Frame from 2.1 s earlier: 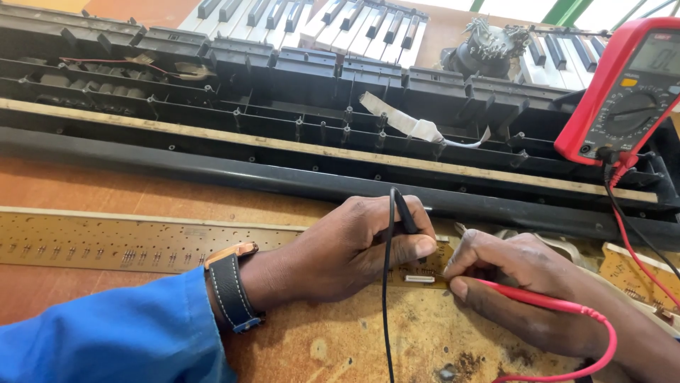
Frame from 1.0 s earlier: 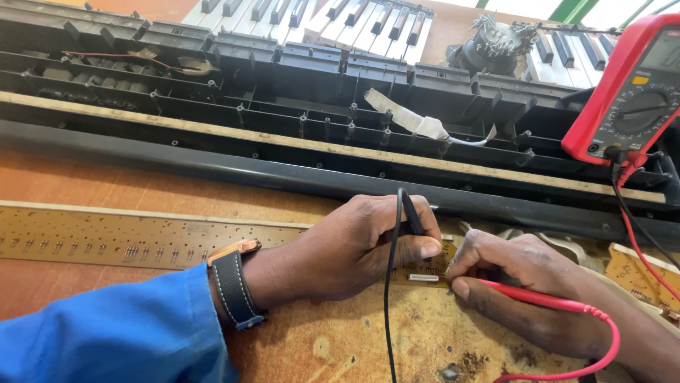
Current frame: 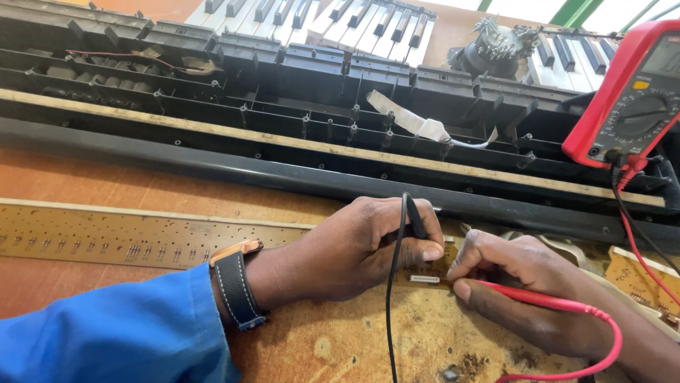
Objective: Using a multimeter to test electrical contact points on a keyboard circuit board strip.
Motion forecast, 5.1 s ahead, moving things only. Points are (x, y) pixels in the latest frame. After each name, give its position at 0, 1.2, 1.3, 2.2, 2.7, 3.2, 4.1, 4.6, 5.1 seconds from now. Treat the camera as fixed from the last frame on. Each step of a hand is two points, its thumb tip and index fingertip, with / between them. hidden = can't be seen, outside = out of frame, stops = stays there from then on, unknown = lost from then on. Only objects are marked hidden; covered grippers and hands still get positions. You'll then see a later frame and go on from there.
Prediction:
red multimeter probe: (529, 298) (527, 294) (528, 295) (526, 294) (538, 300) (518, 286) stops
right hand: (456, 285)/(458, 295) (456, 282)/(458, 297) (457, 282)/(457, 296) (457, 282)/(462, 297) (458, 278)/(463, 305) (472, 280)/(458, 273) (471, 285)/(463, 288) stops

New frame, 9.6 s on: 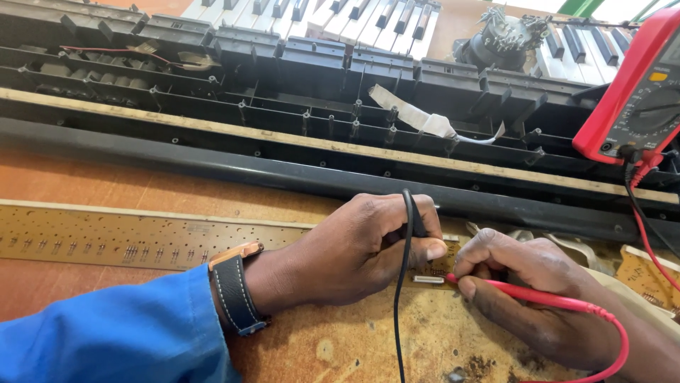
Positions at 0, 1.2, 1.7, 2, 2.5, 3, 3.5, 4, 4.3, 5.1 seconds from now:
red multimeter probe: (521, 293) (523, 295) (520, 294) (513, 276) stops
right hand: (465, 285)/(457, 288) (466, 286)/(456, 290) (460, 292)/(449, 288) (467, 285)/(450, 270) (464, 286)/(448, 271) (465, 285)/(445, 269) (466, 286)/(443, 272) (463, 287)/(443, 270) (461, 287)/(444, 272) (466, 286)/(446, 266)

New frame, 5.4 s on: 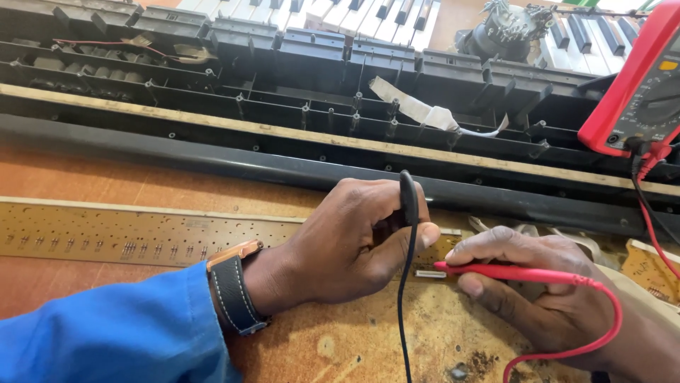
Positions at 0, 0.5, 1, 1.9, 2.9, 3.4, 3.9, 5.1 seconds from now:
black multimeter probe: (409, 201) (408, 203) (409, 204) (414, 203) (459, 236) (408, 214) (477, 250) (411, 222)
red multimeter probe: (508, 272) (498, 274) (498, 274) (493, 281) (587, 257) (533, 240) (530, 303) (522, 290)
left hand: (437, 230)/(415, 240) (432, 231)/(403, 242) (433, 232)/(405, 242) (429, 233)/(418, 245) (503, 252)/(497, 250) (454, 246)/(447, 248) (506, 280)/(504, 275) (446, 250)/(428, 254)
right hand: (467, 281)/(450, 259) (459, 288)/(440, 265) (459, 287)/(437, 264) (458, 292)/(435, 269) (458, 254)/(451, 261) (499, 259)/(484, 266) (528, 305)/(513, 313) (466, 287)/(461, 285)

